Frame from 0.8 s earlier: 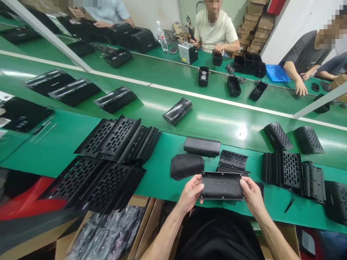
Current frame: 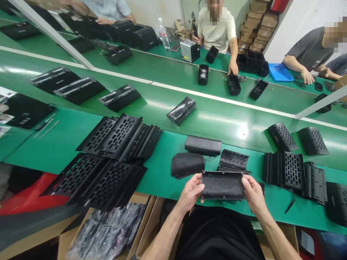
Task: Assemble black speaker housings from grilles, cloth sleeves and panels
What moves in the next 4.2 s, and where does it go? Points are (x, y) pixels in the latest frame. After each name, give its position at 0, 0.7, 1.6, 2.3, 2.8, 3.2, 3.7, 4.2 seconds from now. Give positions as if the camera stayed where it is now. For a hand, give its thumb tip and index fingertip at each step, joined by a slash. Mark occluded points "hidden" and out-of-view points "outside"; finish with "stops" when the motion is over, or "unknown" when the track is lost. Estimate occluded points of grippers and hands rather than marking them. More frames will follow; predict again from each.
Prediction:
black perforated grille panel: (222, 185) (223, 186) (221, 180) (191, 186) (163, 195) (169, 179) (203, 172) (203, 185)
black cloth sheet: (222, 186) (223, 187) (221, 181) (192, 186) (164, 195) (170, 178) (203, 170) hidden
black speaker body: (182, 110) (182, 110) (182, 110) (182, 110) (199, 106) (216, 102) (213, 184) (191, 204)
left hand: (206, 185)/(206, 179) (204, 191)/(204, 180) (202, 184)/(203, 177) (181, 168)/(197, 173) (151, 191)/(169, 183) (156, 172)/(179, 165) (191, 173)/(210, 162) (190, 188)/(211, 159)
right hand: (242, 177)/(240, 178) (243, 176)/(243, 175) (239, 170)/(237, 170) (194, 132)/(199, 135) unknown

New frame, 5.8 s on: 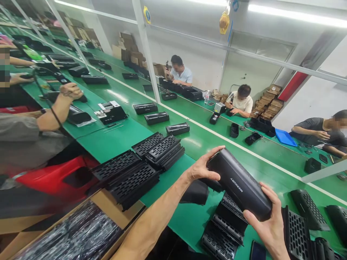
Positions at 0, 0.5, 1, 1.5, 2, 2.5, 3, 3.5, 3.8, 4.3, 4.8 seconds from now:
black perforated grille panel: (234, 191) (236, 191) (230, 191) (230, 200) (227, 202) (223, 201) (224, 202) (225, 207) (228, 211) (230, 215) (228, 212)
black speaker body: (239, 184) (239, 184) (231, 185) (231, 191) (230, 193) (226, 192) (227, 193) (227, 198) (229, 206) (230, 214) (228, 213)
right hand: (246, 207)/(261, 190) (253, 212)/(266, 188) (241, 200)/(242, 172) (247, 208)/(258, 179) (249, 213)/(255, 187) (248, 214)/(252, 186) (248, 210)/(252, 189) (241, 209)/(249, 191) (249, 205)/(247, 194) (250, 214)/(248, 203) (250, 213)/(246, 206)

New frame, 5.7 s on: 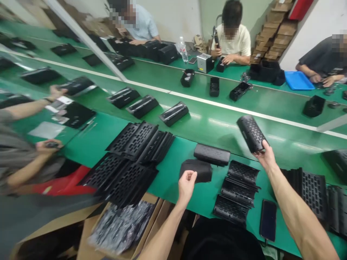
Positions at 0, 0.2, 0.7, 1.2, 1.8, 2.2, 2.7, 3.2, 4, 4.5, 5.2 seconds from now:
black perforated grille panel: (252, 134) (257, 135) (279, 144) stops
black speaker body: (251, 135) (256, 135) (278, 145) stops
black cloth sheet: (196, 170) (194, 171) (195, 173) (228, 216) (233, 218) (236, 222) (238, 221) (236, 219) (235, 215) (235, 213) (200, 214)
black perforated grille panel: (230, 211) (230, 211) (230, 211) (230, 211) (231, 212) (230, 210) (231, 208) (230, 207) (230, 206) (230, 205) (213, 210)
left hand: (196, 172)/(195, 175) (200, 175)/(199, 178) (203, 184)/(203, 187) (217, 206)/(216, 207) (218, 199)/(217, 197) (216, 198)/(215, 198) (217, 194)/(214, 195) (215, 198)/(214, 190) (210, 204)/(212, 187) (210, 203)/(213, 186) (208, 183)/(217, 194)
right hand: (262, 139)/(261, 142) (261, 138)/(263, 140) (223, 188)/(225, 182) (238, 212)/(241, 219) (245, 212)/(247, 217) (247, 207)/(247, 209) (249, 203)/(251, 207) (250, 204)/(249, 203) (252, 204)/(250, 200) (252, 204)/(250, 199) (227, 182)/(224, 187)

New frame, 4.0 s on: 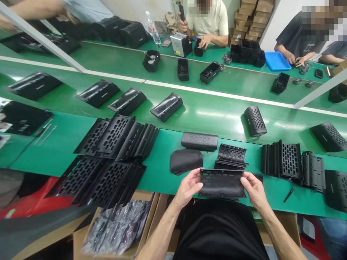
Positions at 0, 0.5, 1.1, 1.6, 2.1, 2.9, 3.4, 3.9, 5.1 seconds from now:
black cloth sheet: (222, 184) (222, 183) (205, 189) (170, 188) (162, 182) hidden hidden hidden hidden
black perforated grille panel: (222, 183) (222, 182) (203, 188) (164, 187) (155, 182) (195, 182) (205, 163) (199, 149) (205, 166)
black speaker body: (166, 107) (166, 107) (166, 107) (168, 105) (176, 91) (206, 170) (202, 171) (195, 156) (204, 160)
left hand: (202, 184)/(203, 169) (201, 183)/(203, 168) (198, 167)/(208, 175) (152, 184)/(174, 182) (146, 176)/(173, 173) (187, 176)/(209, 149) (187, 174)/(207, 150) (180, 162)/(193, 134) (179, 163)/(196, 140)
right hand: (241, 178)/(240, 175) (241, 177)/(239, 174) (216, 161)/(214, 167) (169, 102)/(172, 111) (196, 87)/(190, 97) (215, 176)/(218, 137) (216, 171)/(212, 136) (211, 177)/(231, 153) (221, 170)/(219, 138)

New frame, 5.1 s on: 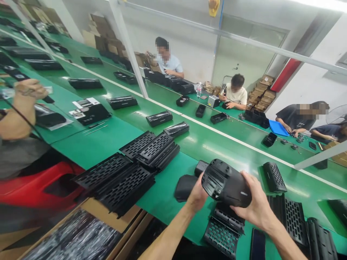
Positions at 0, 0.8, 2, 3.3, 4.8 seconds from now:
black perforated grille panel: (226, 189) (227, 208) (228, 227) hidden hidden
black speaker body: (226, 184) (230, 198) (231, 220) hidden hidden
black cloth sheet: (185, 188) (185, 188) (185, 188) (193, 188) (220, 233)
left hand: (208, 181)/(217, 169) (210, 202)/(209, 178) (210, 214)/(208, 200) (196, 193)/(196, 196) (209, 219)/(205, 218)
right hand: (234, 200)/(238, 170) (243, 210)/(247, 193) (246, 228)/(243, 221) (252, 171)/(256, 174) (236, 225)/(235, 228)

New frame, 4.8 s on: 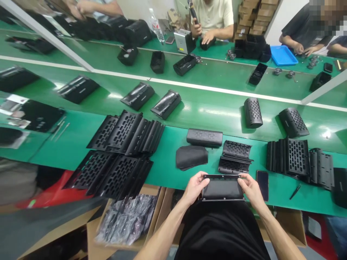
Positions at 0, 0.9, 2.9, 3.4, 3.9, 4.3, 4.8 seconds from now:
black cloth sheet: (222, 188) (218, 179) (169, 177) (157, 175) (196, 165) hidden hidden
black perforated grille panel: (222, 187) (219, 179) (171, 179) (161, 176) (200, 164) (205, 175) (205, 171)
black speaker body: (166, 105) (166, 105) (169, 101) (177, 92) (225, 156) (208, 175) (203, 168)
left hand: (210, 180)/(208, 178) (202, 175)/(203, 168) (155, 176)/(184, 174) (142, 179)/(175, 166) (190, 167)/(205, 153) (194, 184)/(213, 153) (192, 171)/(206, 145)
right hand: (238, 178)/(238, 177) (234, 170)/(234, 168) (169, 101)/(176, 106) (187, 87)/(186, 97) (228, 153)/(234, 124) (216, 170)/(225, 131) (215, 167)/(223, 130)

